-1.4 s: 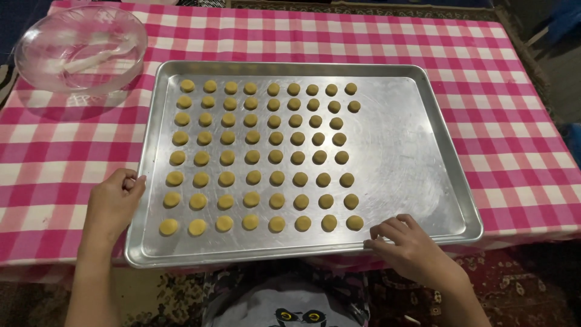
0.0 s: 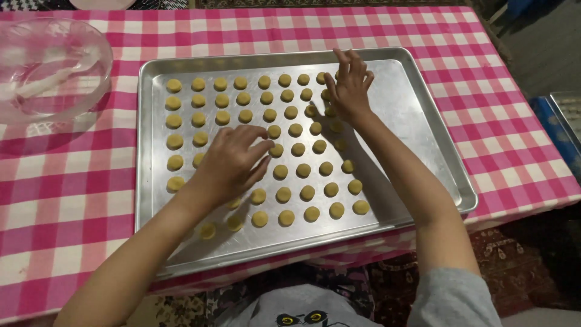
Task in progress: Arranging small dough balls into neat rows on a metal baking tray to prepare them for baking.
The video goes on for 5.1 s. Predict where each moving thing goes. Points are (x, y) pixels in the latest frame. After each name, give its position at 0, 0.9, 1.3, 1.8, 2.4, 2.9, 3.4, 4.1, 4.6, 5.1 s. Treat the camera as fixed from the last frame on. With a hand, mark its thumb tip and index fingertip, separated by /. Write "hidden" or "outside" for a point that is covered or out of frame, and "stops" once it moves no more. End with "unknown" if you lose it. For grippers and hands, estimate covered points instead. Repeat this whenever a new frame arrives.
left hand: (267, 158)/(269, 145) (270, 161)/(272, 155) (271, 165)/(273, 162) (273, 167)/(275, 163) (271, 166)/(276, 163) (266, 153)/(272, 148) (256, 142)/(265, 134) (254, 143)/(263, 129) (274, 169)/(279, 167) (287, 172)/(288, 171)
right hand: (326, 74)/(334, 51) (312, 77)/(314, 57) (293, 84)/(292, 60) (291, 98)/(287, 77) (287, 124)/(278, 99) (265, 133)/(254, 105) (244, 130)/(231, 105) (275, 145)/(271, 111) (302, 172)/(297, 168) (308, 171)/(302, 166)

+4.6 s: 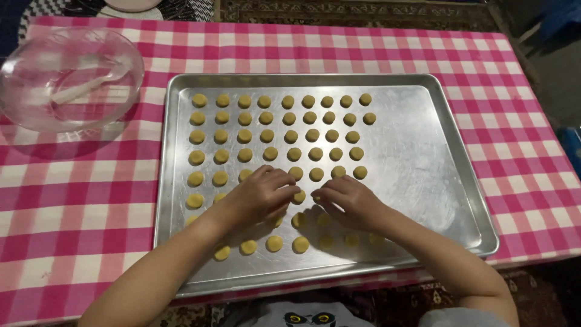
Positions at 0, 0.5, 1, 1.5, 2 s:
left hand: (290, 196)/(296, 195) (303, 200)/(304, 199) (296, 197)/(297, 196) (299, 200)/(299, 198) (300, 203)/(303, 199)
right hand: (318, 201)/(314, 196) (324, 200)/(319, 194) (326, 198)/(320, 178) (326, 194)/(322, 169) (379, 168)/(391, 148)

